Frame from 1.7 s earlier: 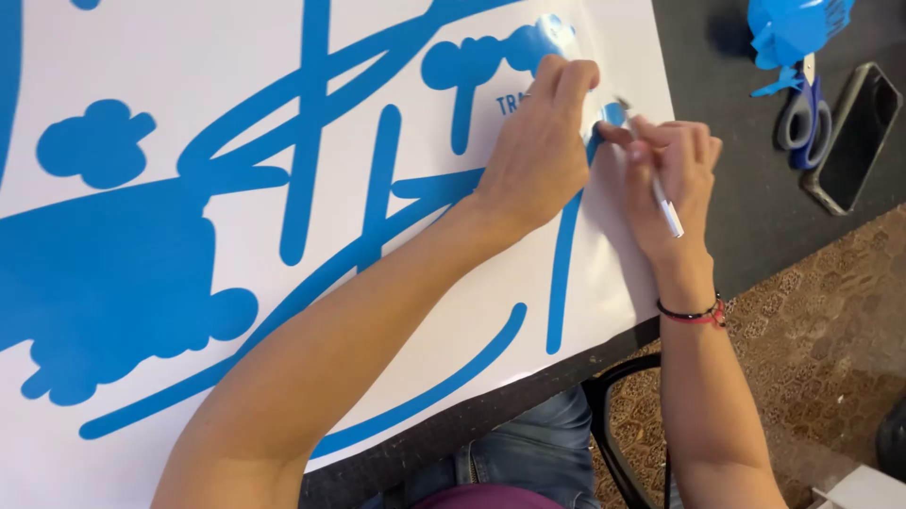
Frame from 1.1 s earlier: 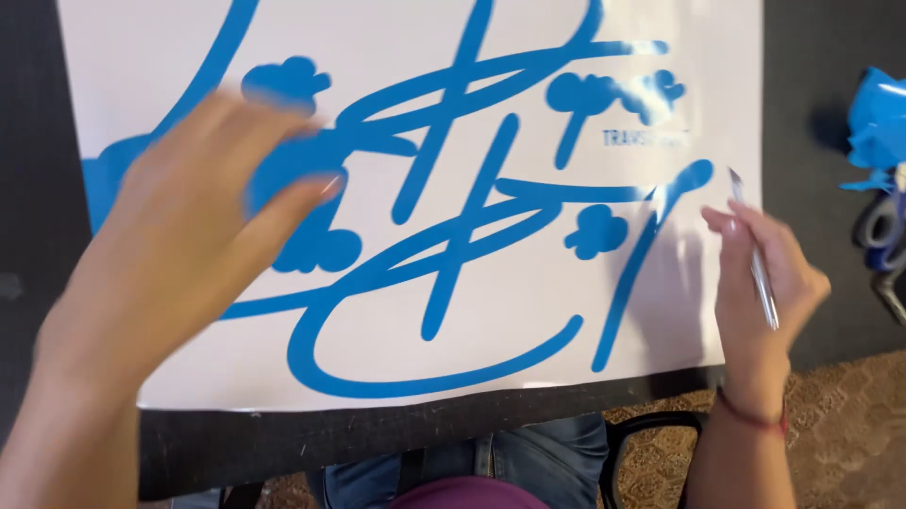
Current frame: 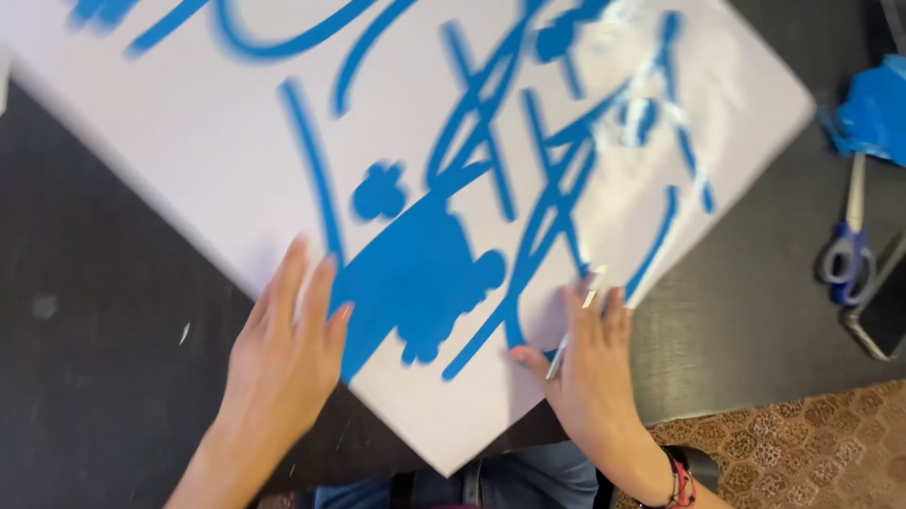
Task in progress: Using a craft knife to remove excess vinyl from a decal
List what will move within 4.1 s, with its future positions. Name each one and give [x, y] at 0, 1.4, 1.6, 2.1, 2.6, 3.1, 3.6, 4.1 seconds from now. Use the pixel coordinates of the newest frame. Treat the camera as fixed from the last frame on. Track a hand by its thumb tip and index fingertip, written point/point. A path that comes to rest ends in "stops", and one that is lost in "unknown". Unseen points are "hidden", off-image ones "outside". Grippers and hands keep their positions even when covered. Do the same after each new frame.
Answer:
white decal sheet with blue vinyl lettering: [453, 141] [414, 133] [449, 133] [414, 155] [422, 160] stops
silver craft knife: [573, 325] [677, 290] [558, 444] [625, 378] [749, 334] [624, 260] [620, 267] [618, 266]
left hand: [351, 308]/[331, 262] [493, 358]/[477, 305] [351, 259]/[266, 204] [257, 197]/[203, 137] [425, 252]/[436, 200] [560, 222]/[563, 160] [532, 214]/[546, 162] [530, 213]/[546, 168]
right hand: [515, 355]/[569, 289] [648, 283]/[649, 268] [523, 398]/[502, 416] [580, 400]/[608, 351] [733, 309]/[713, 285] [596, 241]/[610, 238] [595, 247]/[608, 249] [589, 247]/[603, 249]

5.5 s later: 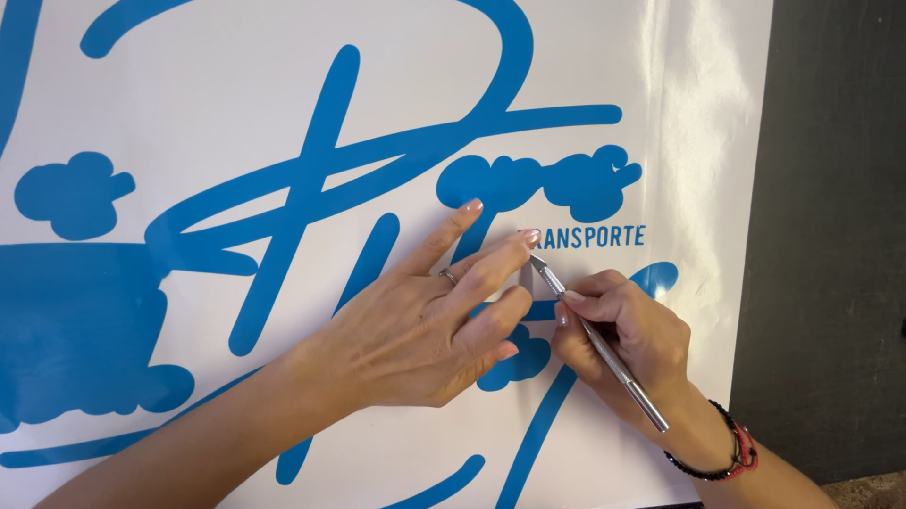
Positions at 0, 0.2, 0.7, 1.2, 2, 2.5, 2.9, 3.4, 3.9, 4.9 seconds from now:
silver craft knife: [599, 341] [599, 341] [650, 257] [689, 246] [605, 338] [603, 338] [602, 339] [602, 340] [699, 322] [657, 331]
left hand: [521, 350]/[531, 310] [519, 348]/[527, 312] [516, 370]/[527, 309] [518, 331]/[508, 283] [479, 280]/[481, 289] [479, 282]/[485, 287] [479, 283]/[487, 286] [493, 303]/[501, 299] [536, 328]/[545, 291] [495, 293]/[497, 273]
right hand: [560, 304]/[577, 311] [561, 302]/[575, 308] [617, 258]/[614, 235] [652, 232]/[637, 237] [566, 301]/[584, 310] [561, 301]/[582, 309] [561, 298]/[580, 308] [560, 301]/[582, 310] [657, 274]/[666, 294] [606, 295]/[623, 309]

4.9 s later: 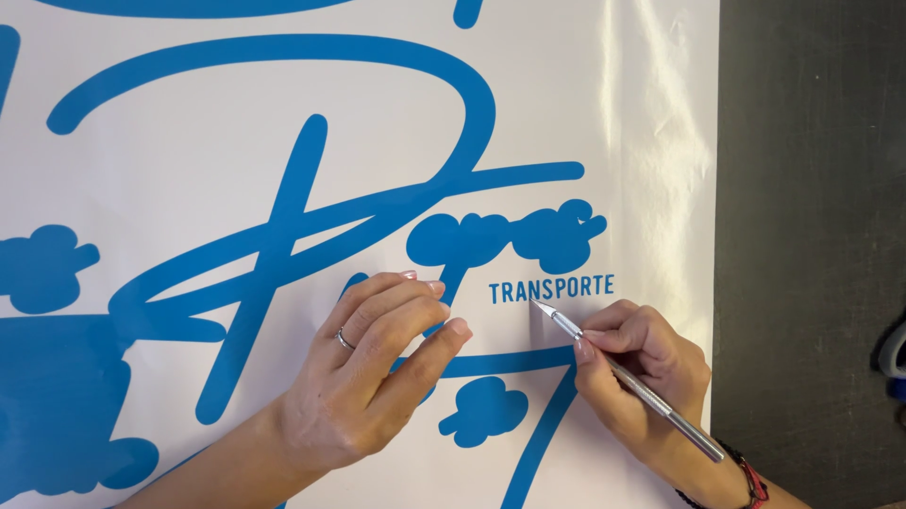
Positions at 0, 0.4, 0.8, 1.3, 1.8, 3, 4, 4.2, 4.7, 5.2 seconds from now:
silver craft knife: [628, 379] [625, 390] [622, 388] [617, 390] [620, 393] [614, 390] [577, 372] [582, 387] [770, 336] [643, 385]
right hand: [577, 342]/[595, 356] [581, 347]/[600, 360] [574, 346]/[595, 356] [571, 344]/[593, 357] [571, 346]/[592, 355] [564, 345]/[585, 355] [553, 342]/[560, 314] [556, 351]/[563, 327] [740, 285]/[732, 284] [586, 340]/[599, 344]

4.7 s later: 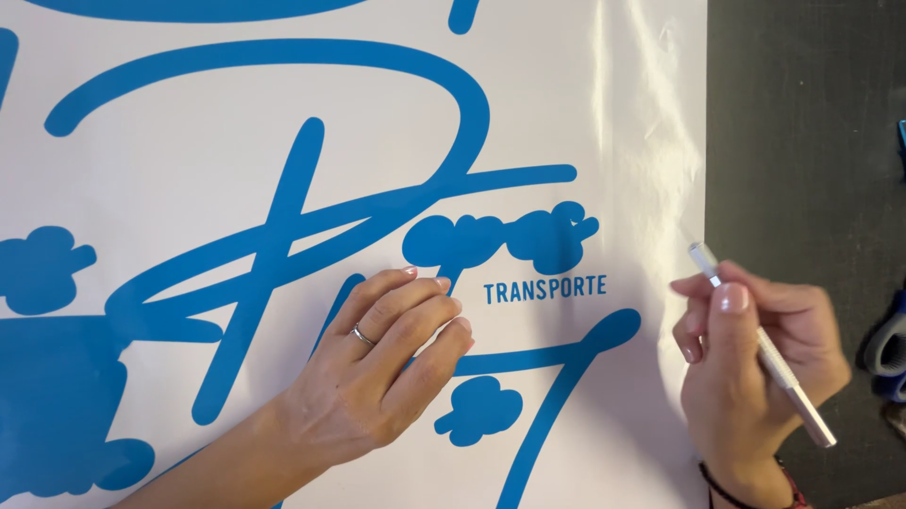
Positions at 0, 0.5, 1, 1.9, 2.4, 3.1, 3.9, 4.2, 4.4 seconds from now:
silver craft knife: [757, 336] [635, 385] [627, 384] [721, 371] [625, 381] [625, 385] [637, 377] stops
left hand: [474, 347]/[471, 334] [469, 349]/[471, 337] [469, 351]/[471, 338] [456, 339]/[479, 332] [534, 372]/[575, 290] [546, 353]/[571, 259] [539, 345]/[573, 261] stops
right hand: [728, 286]/[720, 286] [579, 341]/[591, 345] [575, 335]/[591, 347] [650, 331]/[661, 327] [600, 344]/[606, 357] [591, 346]/[600, 353] [591, 336]/[603, 343] stops

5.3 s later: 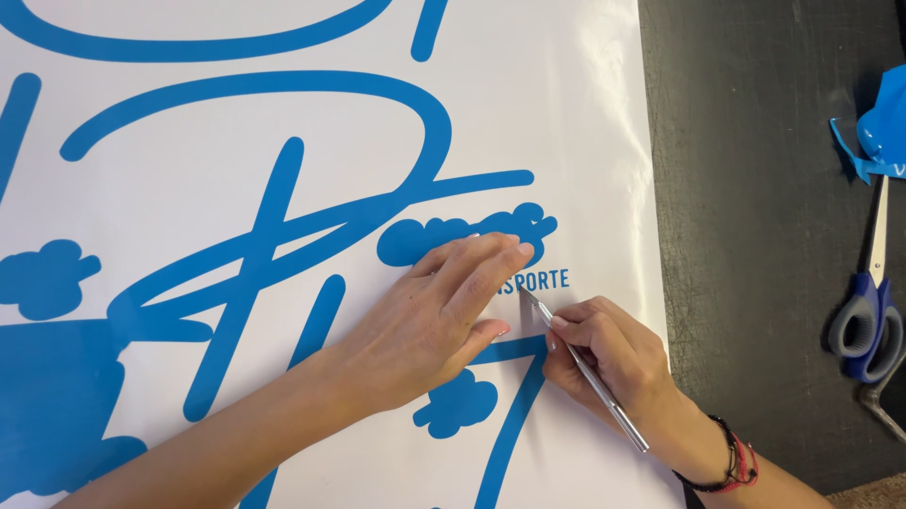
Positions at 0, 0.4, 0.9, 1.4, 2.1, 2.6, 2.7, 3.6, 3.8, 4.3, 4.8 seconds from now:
silver craft knife: [585, 369] [578, 371] [579, 372] [582, 375] [584, 371] [644, 383] [664, 367] [605, 363] [601, 366] stops
left hand: [506, 335]/[530, 258] [504, 334]/[531, 259] [505, 332]/[533, 264] [489, 325]/[546, 289] [477, 320]/[507, 237] [493, 351]/[550, 287] [499, 360]/[550, 295] [427, 260]/[400, 194] [428, 260]/[410, 197] [440, 269]/[446, 241] [449, 274]/[445, 230]
right hand: [554, 332]/[566, 338] [547, 335]/[560, 336] [550, 334]/[561, 338] [552, 334]/[562, 339] [555, 334]/[567, 338] [603, 333]/[608, 342] [628, 319]/[637, 334] [564, 331]/[572, 332] [559, 334]/[568, 337] [555, 337]/[565, 341] [554, 334]/[562, 330]

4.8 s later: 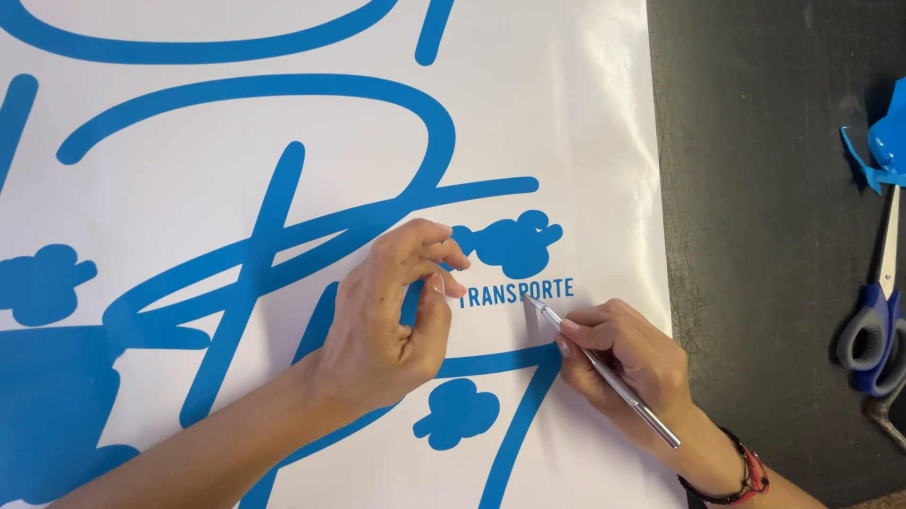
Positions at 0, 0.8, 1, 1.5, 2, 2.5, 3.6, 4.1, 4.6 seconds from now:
silver craft knife: [603, 369] [601, 371] [602, 374] [637, 377] [632, 372] [601, 376] [636, 386] [631, 381] [626, 377]
left hand: [453, 280]/[449, 235] [482, 330]/[493, 272] [514, 375]/[546, 316] [547, 430]/[564, 344] [467, 309]/[454, 241] [459, 289]/[455, 254] [417, 253]/[388, 206] [426, 256]/[399, 204] [488, 354]/[501, 341]
right hand: [559, 341]/[567, 338] [557, 341]/[566, 343] [559, 340]/[567, 344] [598, 336]/[603, 345] [584, 336]/[594, 338] [557, 349]/[571, 349] [597, 344]/[609, 354] [591, 340]/[600, 348] [585, 337]/[599, 345]

